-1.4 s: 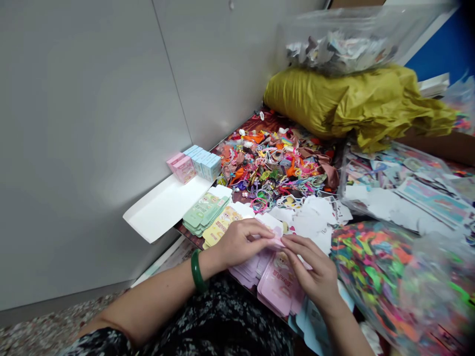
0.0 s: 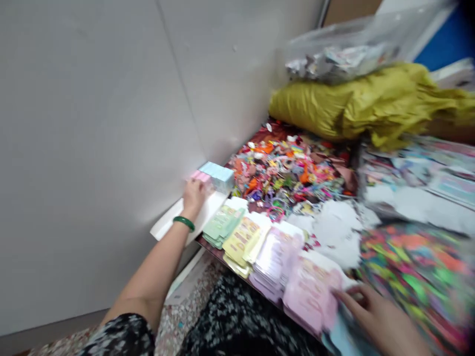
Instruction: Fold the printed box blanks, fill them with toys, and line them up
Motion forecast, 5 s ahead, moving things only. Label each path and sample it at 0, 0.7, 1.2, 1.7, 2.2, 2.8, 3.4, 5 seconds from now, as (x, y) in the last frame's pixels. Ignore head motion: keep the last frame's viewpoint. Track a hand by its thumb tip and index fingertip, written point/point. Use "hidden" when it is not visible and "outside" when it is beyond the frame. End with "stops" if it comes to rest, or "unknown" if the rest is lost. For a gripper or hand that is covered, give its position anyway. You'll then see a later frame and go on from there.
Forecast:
pink printed box: (312, 290) (318, 285) (354, 284) (354, 280) (328, 289) (321, 281) (309, 277) hidden
left hand: (205, 187)/(207, 189) (300, 305)/(309, 265) (314, 278)/(310, 250) (344, 287)/(346, 273) (326, 265)/(311, 243) (317, 286)/(325, 269) (315, 282)/(319, 272) unknown
right hand: (336, 292)/(345, 301) (337, 275)/(342, 290) (364, 273)/(365, 287) (356, 273)/(354, 248) (331, 256)/(319, 252) (330, 257)/(326, 245) (320, 259)/(310, 250) unknown

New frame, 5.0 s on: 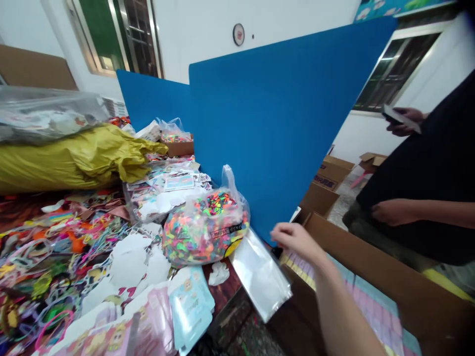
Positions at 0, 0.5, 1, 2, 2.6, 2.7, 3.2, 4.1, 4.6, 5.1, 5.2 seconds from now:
small cartoon sticker: hidden hidden hidden hidden hidden hidden (124, 282) (108, 300) outside hidden hidden
right hand: (267, 234)/(274, 242) (295, 221)/(300, 229) (193, 324)/(166, 298) (40, 260)/(55, 261) (15, 352)/(30, 346) (82, 287)/(93, 282) (128, 278)/(128, 267) (114, 287)/(126, 290) outside (203, 212)/(203, 214) (216, 215)/(213, 217)

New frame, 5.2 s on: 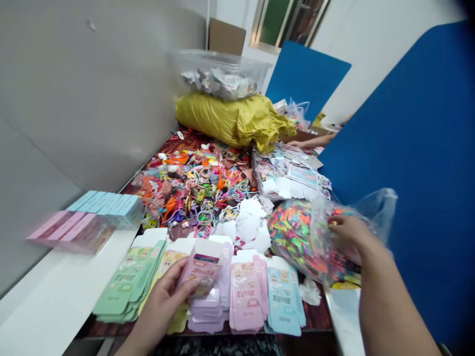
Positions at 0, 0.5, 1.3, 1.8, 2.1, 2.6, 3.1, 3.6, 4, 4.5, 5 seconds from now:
pink printed box: (200, 273) (216, 274) (223, 273) (238, 269) (228, 269) (209, 272) (189, 291) (181, 281) (180, 282) (187, 287) (180, 279)
neon pink toy: hidden hidden hidden (251, 238) (234, 252) (209, 270) (176, 293) (174, 292) (173, 292) (171, 291) hidden
left hand: (199, 275)/(198, 258) (210, 275)/(206, 255) (218, 274)/(211, 255) (239, 272)/(237, 251) (229, 276)/(229, 255) (213, 282)/(212, 264) (179, 297)/(181, 282) (172, 292)/(177, 271) (171, 293)/(175, 273) (174, 298)/(177, 281) (173, 289)/(178, 269)
right hand: (335, 228)/(328, 226) (339, 231)/(334, 232) (349, 219)/(349, 219) (260, 241)/(255, 243) (242, 255)/(233, 262) (230, 215)/(233, 220) (203, 222)/(203, 226) (202, 209)/(202, 214) (188, 204)/(185, 206) (201, 197)/(197, 197) (220, 195)/(224, 198)

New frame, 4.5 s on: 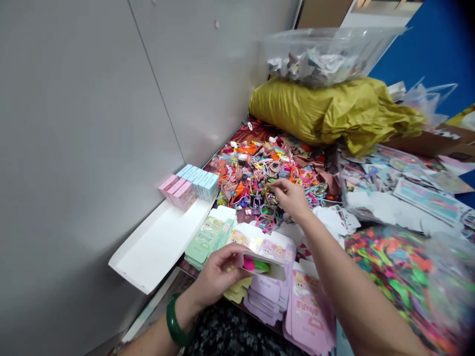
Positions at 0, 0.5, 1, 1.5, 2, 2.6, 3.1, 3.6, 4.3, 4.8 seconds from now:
pink printed box: (263, 268) (257, 258) (251, 251) (251, 252) (250, 254) (264, 253) (264, 261) (276, 262) (293, 278) (294, 276)
left hand: (253, 272)/(252, 258) (252, 264)/(253, 248) (246, 256)/(248, 244) (248, 253)/(251, 238) (246, 255)/(246, 241) (260, 258)/(261, 243) (259, 269)/(259, 254) (265, 270)/(265, 255) (284, 282)/(288, 270) (283, 285)/(284, 254)
right hand: (274, 188)/(269, 187) (302, 191)/(303, 196) (301, 193)/(303, 199) (282, 190)/(279, 191) (281, 186)/(282, 191) (285, 219)/(280, 222) (271, 179)/(271, 181) unknown

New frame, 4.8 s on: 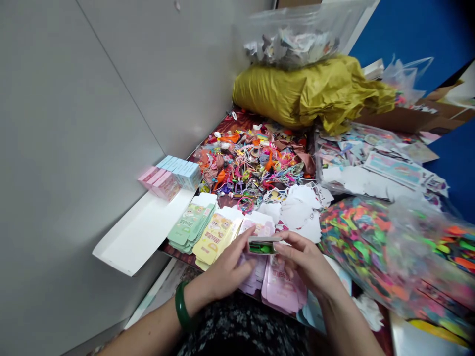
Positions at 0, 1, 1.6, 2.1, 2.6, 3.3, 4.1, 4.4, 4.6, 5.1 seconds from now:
pink printed box: (263, 246) (261, 250) (262, 249) (212, 205) (169, 187) stops
pink printed box: (282, 282) (282, 282) (282, 282) (282, 282) (282, 282) (285, 276) (292, 280) (318, 319) (307, 336) (304, 328)
left hand: (254, 256)/(257, 230) (257, 258)/(259, 249) (254, 257)/(260, 252) (200, 209)/(199, 200) (173, 192)/(172, 195) (272, 292)/(278, 254) (276, 293)/(277, 251) (300, 312)/(306, 277) (298, 347)/(331, 307) (302, 286)/(281, 246)
right hand: (274, 245)/(270, 242) (271, 263)/(269, 254) (276, 261)/(265, 252) unknown

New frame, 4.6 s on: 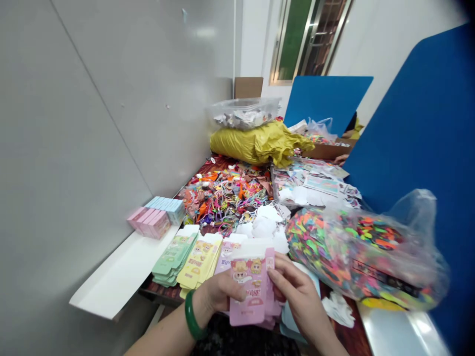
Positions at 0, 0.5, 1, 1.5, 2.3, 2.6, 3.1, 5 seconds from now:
pink printed box: (249, 288) (264, 296) (278, 313) (278, 296) (249, 294) (252, 290) (247, 259) (228, 239)
left hand: (248, 303)/(279, 283) (263, 277)/(251, 255) (257, 265)/(246, 265) (255, 278)/(250, 267) (265, 305)/(268, 291) (252, 265)/(260, 274) (245, 274)/(245, 258) (235, 257)/(236, 244)
right hand: (270, 271)/(263, 264) (264, 265)/(259, 259) (259, 267)/(261, 277) (262, 264)/(260, 263) (258, 280)/(249, 264) (264, 262)/(255, 258) (305, 201)/(299, 204) (281, 167)/(281, 174)

